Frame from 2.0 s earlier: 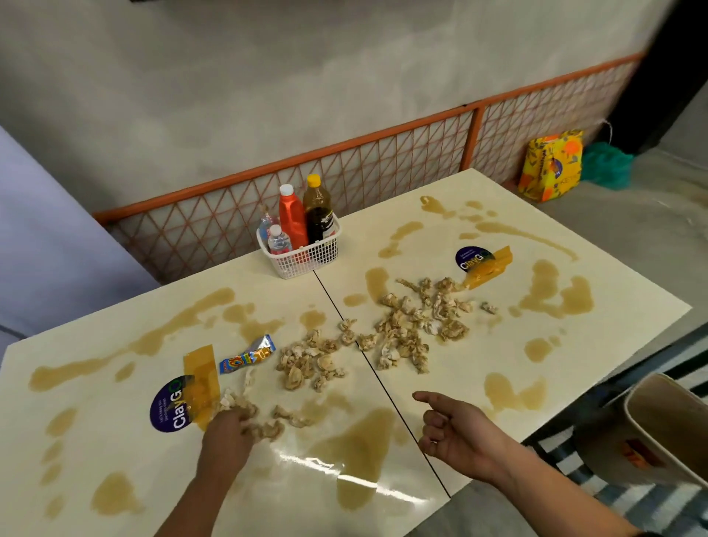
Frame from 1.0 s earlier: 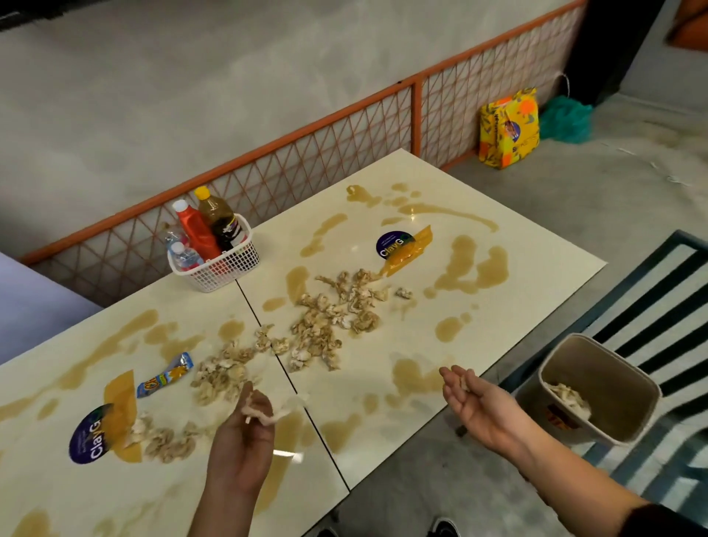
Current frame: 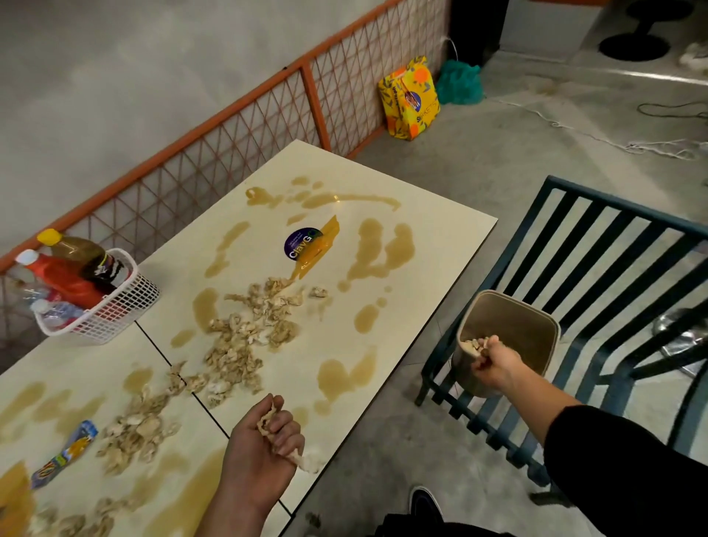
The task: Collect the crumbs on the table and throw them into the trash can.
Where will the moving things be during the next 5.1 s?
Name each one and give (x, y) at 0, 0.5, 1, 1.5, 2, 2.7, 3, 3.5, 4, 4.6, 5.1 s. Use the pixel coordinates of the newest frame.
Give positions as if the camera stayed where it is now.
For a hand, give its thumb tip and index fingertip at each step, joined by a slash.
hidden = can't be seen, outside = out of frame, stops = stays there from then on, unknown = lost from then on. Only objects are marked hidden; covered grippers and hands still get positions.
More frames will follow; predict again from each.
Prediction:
long twisted tissue scrap: (283, 443) (282, 445) (304, 418) (263, 441) (208, 456) (216, 440) (254, 429) (328, 421) (469, 349) hidden hidden
left hand: (278, 406)/(278, 403) (279, 401)/(277, 400) (279, 373)/(286, 383) (228, 411)/(244, 423) (191, 467)/(204, 435) (210, 462)/(207, 447) (249, 446)/(253, 429) (322, 422)/(334, 418) (280, 416)/(289, 413) (227, 446)/(240, 449) (159, 478)/(172, 477)
right hand: (487, 339)/(477, 343) (503, 329)/(496, 337) (358, 399)/(342, 413) (271, 405)/(236, 428) (209, 408)/(179, 434) (216, 449)/(207, 445) (250, 436)/(237, 438) (328, 424)/(323, 418) (472, 327)/(472, 319) (485, 341)/(478, 342) (306, 397)/(298, 400)

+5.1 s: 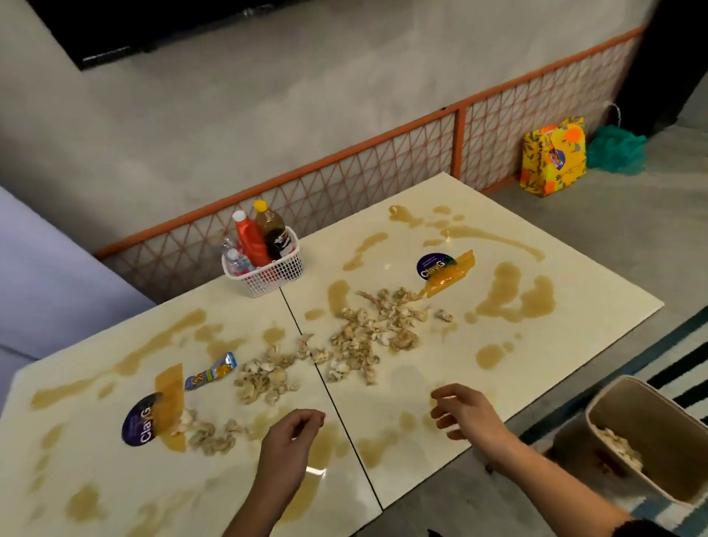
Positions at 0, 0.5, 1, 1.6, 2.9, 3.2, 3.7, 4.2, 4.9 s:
white crumpled tissue wad: (187, 420) (187, 420) (187, 420) (187, 420) (143, 435) (129, 444) (153, 453) (185, 422) (291, 398)
stained tissue scrap: (237, 427) (237, 427) (237, 427) (237, 427) (236, 428) (236, 428) (209, 422) (208, 400) hidden
left hand: (314, 419)/(323, 423) (207, 482)/(212, 483) (167, 452)/(171, 443) (170, 446)/(176, 439) (124, 432)/(135, 424) (110, 433)/(123, 431) (158, 445)/(168, 444) (190, 410)/(189, 406) (305, 403)/(303, 395)
right hand: (438, 404)/(428, 404) (296, 434)/(292, 436) (237, 446)/(233, 432) (235, 448)/(234, 431) (241, 451)/(248, 435) (242, 450)/(246, 433) (192, 427)/(193, 423) (197, 405)/(192, 406) (301, 401)/(286, 404)

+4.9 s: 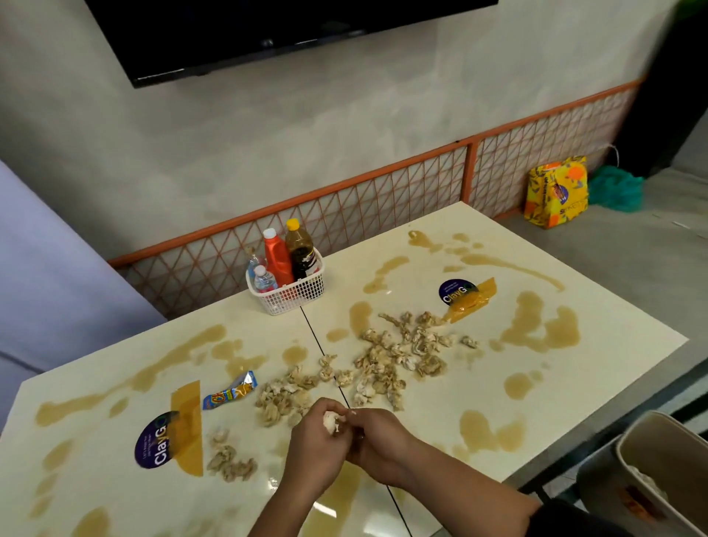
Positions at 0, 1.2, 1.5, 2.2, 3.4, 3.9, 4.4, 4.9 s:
white crumpled tissue wad: (332, 421) (437, 431) (468, 430) (527, 452) hidden hidden hidden hidden
stained tissue scrap: hidden (656, 465) (692, 492) hidden hidden hidden hidden hidden
left hand: (351, 427)/(350, 418) (446, 418)/(457, 419) (474, 411)/(489, 440) (537, 448)/(546, 463) (383, 465)/(392, 467) (240, 486)/(247, 485) (178, 525)/(179, 520) outside
right hand: (345, 424)/(331, 427) (664, 477)/(660, 452) (701, 478)/(689, 462) (582, 468)/(563, 479) (491, 466)/(482, 471) (306, 455)/(302, 459) (231, 420)/(233, 410) (239, 421)/(245, 409)

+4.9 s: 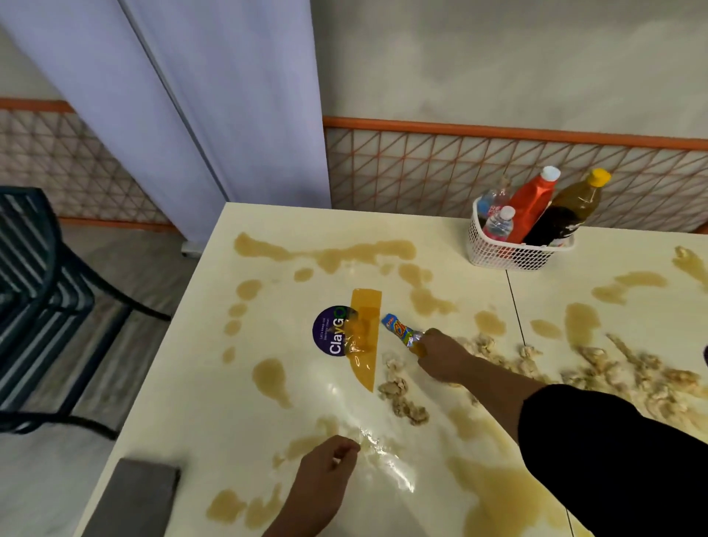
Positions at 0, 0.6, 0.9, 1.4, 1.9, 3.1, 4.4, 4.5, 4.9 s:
blue snack wrapper: (403, 332) (403, 332) (460, 344) (652, 473) outside outside stops
small pale tissue scrap: (393, 363) (400, 360) (405, 358) (412, 354) (503, 408) outside outside outside outside
left hand: (356, 454)/(365, 453) (393, 383)/(397, 373) (393, 383)/(396, 375) (430, 356)/(420, 358) (517, 416)/(508, 412) outside outside outside outside
right hand: (425, 364)/(424, 351) (415, 366)/(414, 356) (464, 386)/(456, 378) (620, 521)/(631, 516) outside outside outside outside outside

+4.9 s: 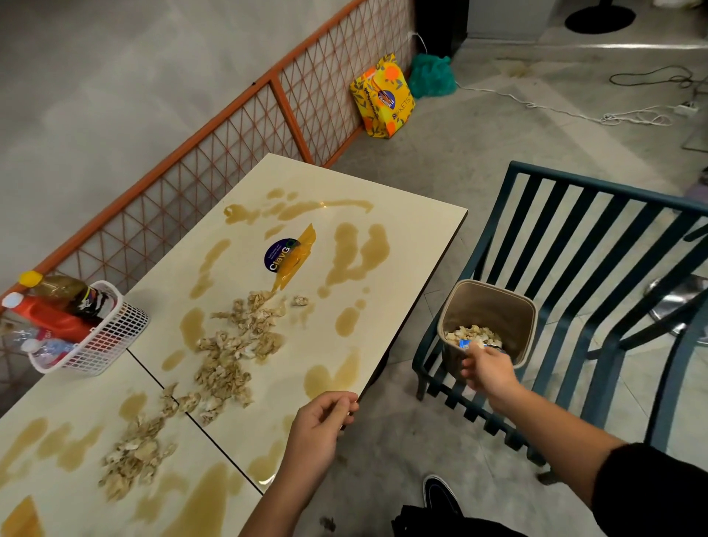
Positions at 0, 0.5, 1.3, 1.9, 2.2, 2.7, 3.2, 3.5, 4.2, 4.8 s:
small crumpled tissue ball: (300, 301) (300, 301) (300, 301) (276, 350) (260, 383) (177, 467) (162, 481) (171, 480) (283, 390) hidden
small brownish tissue scrap: hidden hidden outside outside outside outside outside outside (70, 517) hidden
left hand: (345, 401)/(360, 400) (306, 412)/(321, 411) (153, 529)/(169, 520) outside outside outside outside outside (72, 525)/(72, 527) (237, 438)/(242, 457)
right hand: (473, 346)/(465, 357) (435, 362)/(430, 366) (297, 327)/(294, 311) (291, 317)/(299, 308) (244, 395)/(241, 399) (165, 477)/(158, 487) (140, 495)/(157, 495) (149, 509)/(152, 503) (259, 404)/(264, 406) (486, 332)/(471, 342)

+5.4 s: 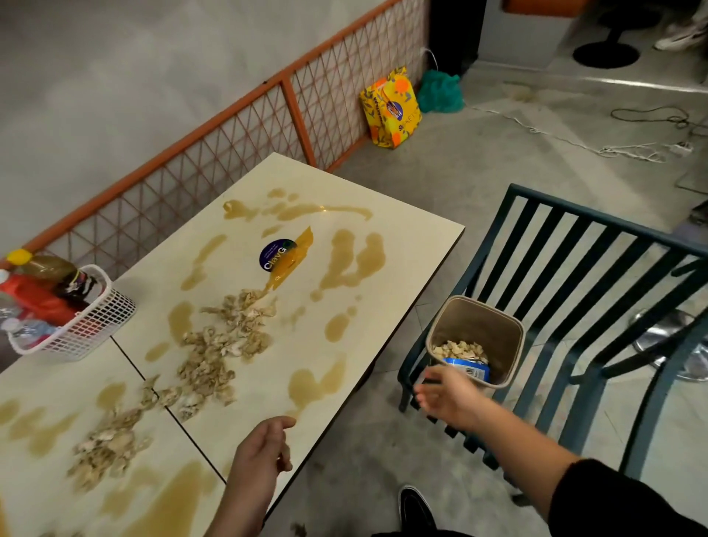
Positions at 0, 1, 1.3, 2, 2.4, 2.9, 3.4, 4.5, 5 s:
stained tissue scrap: (226, 395) (226, 395) (226, 395) (226, 395) (226, 395) (226, 395) (161, 479) (126, 471) (221, 393)
left hand: (277, 423)/(295, 424) (346, 432)/(346, 382) (320, 448)/(319, 401) (237, 489)/(246, 483) outside outside outside outside (93, 463)/(116, 461)
right hand: (427, 373)/(417, 381) (339, 432)/(325, 427) (426, 377)/(429, 373) (423, 352)/(423, 347) (250, 426)/(244, 429) (222, 421)/(224, 399) (149, 491)/(161, 486) (117, 470)/(109, 482) (215, 401)/(215, 394)

